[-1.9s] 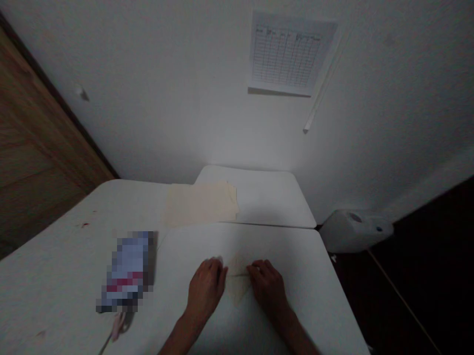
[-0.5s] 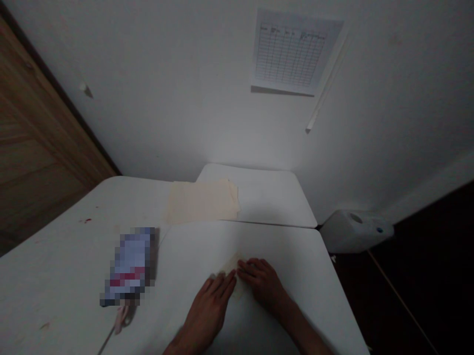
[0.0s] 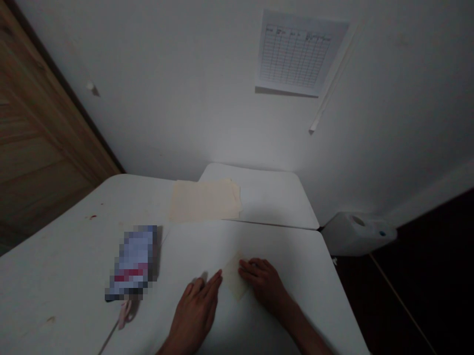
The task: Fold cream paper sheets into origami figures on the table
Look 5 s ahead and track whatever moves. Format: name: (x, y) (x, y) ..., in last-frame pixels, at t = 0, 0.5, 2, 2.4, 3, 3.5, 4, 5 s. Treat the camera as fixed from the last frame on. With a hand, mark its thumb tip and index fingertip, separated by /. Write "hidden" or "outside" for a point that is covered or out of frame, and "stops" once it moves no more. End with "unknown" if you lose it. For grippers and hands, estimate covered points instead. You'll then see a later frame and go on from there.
left hand: (214, 295)/(225, 276) (221, 298)/(233, 281) (237, 269)/(241, 272) (238, 269)/(241, 272) (233, 277)/(242, 271) (222, 290)/(239, 277) (214, 292)/(227, 276) (217, 289)/(226, 275)
right hand: (250, 277)/(238, 271) (249, 277)/(238, 271) (256, 287)/(248, 271) (266, 287)/(258, 272) (255, 286)/(246, 275) (255, 286)/(247, 273) (253, 287)/(244, 276) (265, 286)/(258, 274)

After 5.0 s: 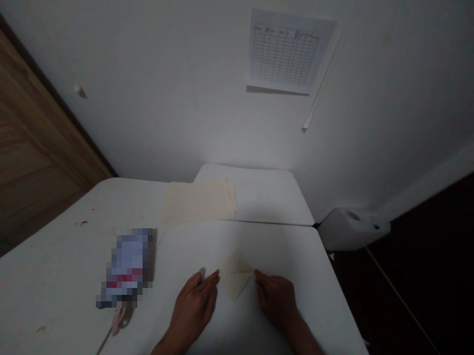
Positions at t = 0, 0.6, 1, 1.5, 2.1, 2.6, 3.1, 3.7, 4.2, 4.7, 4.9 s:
small folded cream paper: (236, 275) (235, 274) (236, 275) (237, 266) (237, 262) (237, 264) stops
left hand: (214, 290)/(222, 275) (226, 270)/(227, 261) (225, 269)/(225, 270) (228, 259)/(229, 263) (217, 271)/(229, 266) (225, 273)/(236, 262) (227, 273)/(240, 260) (238, 255)/(242, 255) (237, 259)/(243, 259) (237, 256)/(242, 248) (235, 256)/(240, 249)
right hand: (262, 285)/(255, 273) (251, 267)/(248, 259) (250, 266)/(248, 268) (250, 259)/(250, 260) (253, 266)/(247, 267) (246, 273)/(239, 271) (248, 274)/(240, 269) (250, 272)/(244, 269) (248, 268)/(244, 273) (249, 268)/(246, 272) (249, 268)/(246, 268)

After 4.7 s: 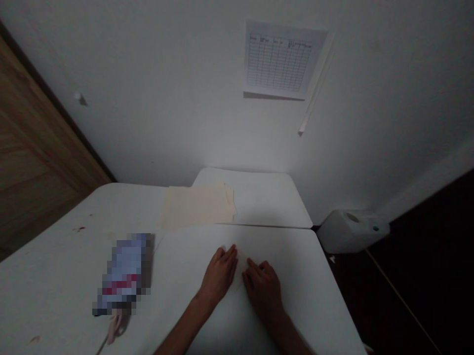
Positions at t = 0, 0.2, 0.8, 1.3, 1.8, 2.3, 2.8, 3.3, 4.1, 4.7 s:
left hand: (235, 260)/(240, 252) (233, 260)/(239, 252) (232, 260)/(235, 257) (228, 262)/(230, 249) (222, 263)/(225, 266) (218, 264)/(225, 267) (218, 266)/(225, 267) (234, 295)/(240, 275) (235, 294)/(241, 284) (236, 297)/(239, 286)
right hand: (247, 272)/(244, 276) (247, 272)/(244, 272) (247, 268)/(246, 249) (246, 264)/(246, 261) (249, 266)/(248, 266) (254, 266)/(250, 270) (256, 268)/(249, 270) (257, 271)/(249, 270) stops

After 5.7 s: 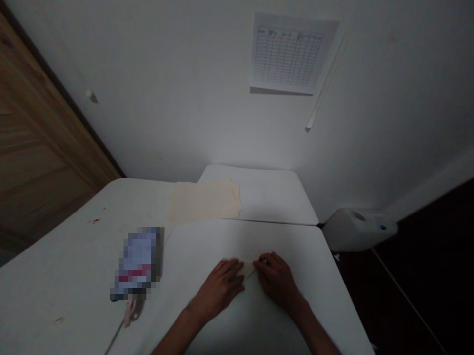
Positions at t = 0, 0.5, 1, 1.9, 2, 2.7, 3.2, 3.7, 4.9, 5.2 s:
left hand: (244, 287)/(245, 281) (243, 286)/(247, 281) (242, 283)/(247, 281) (242, 283)/(247, 281) (242, 283)/(247, 280) (232, 280)/(237, 266) (223, 278)/(227, 263) (236, 294)/(248, 284) (233, 278)/(241, 264) (225, 278)/(230, 261)
right hand: (261, 270)/(254, 265) (253, 272)/(245, 269) (253, 274)/(243, 266) (264, 276)/(258, 265) (264, 274)/(258, 265) (254, 268)/(251, 265) (254, 268)/(250, 264) (253, 270)/(251, 263) (251, 274)/(246, 262) (252, 274)/(257, 263)

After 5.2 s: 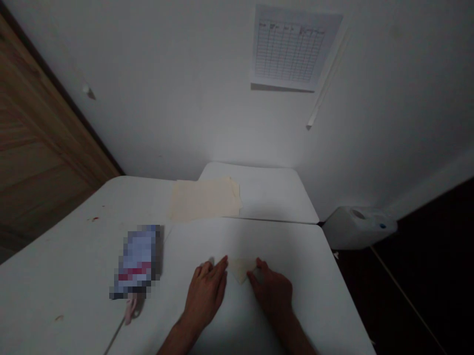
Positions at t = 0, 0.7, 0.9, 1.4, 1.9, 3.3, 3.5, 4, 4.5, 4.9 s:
small folded cream paper: (240, 269) (243, 266) (243, 267) (240, 255) (241, 258) (244, 264) stops
left hand: (225, 275)/(231, 259) (236, 272)/(237, 256) (236, 273)/(238, 258) (234, 256)/(231, 252) (241, 256)/(238, 249) (243, 264)/(242, 250) (243, 264)/(242, 250) (245, 263)/(245, 249) (233, 269)/(244, 252) (233, 269)/(245, 262)
right hand: (253, 272)/(257, 261) (258, 268)/(257, 257) (257, 267)/(253, 260) (252, 266)/(250, 266) (246, 271)/(245, 267) (245, 270)/(242, 266) (246, 270)/(243, 265) (249, 264)/(247, 257) (254, 264)/(250, 258) (257, 265)/(251, 262)

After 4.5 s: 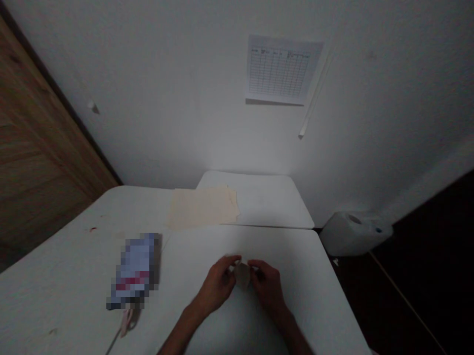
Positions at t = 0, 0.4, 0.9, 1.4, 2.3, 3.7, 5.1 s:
left hand: (231, 276)/(241, 259) (230, 277)/(242, 269) (229, 281)/(242, 272) (229, 283)/(244, 280) (243, 297)/(247, 287) (241, 285)/(245, 280) (227, 272)/(232, 264)
right hand: (252, 270)/(247, 265) (255, 272)/(248, 269) (252, 277)/(243, 275) (255, 283)/(241, 278) (250, 278)/(243, 277) (249, 271)/(243, 268) (247, 272)/(241, 267)

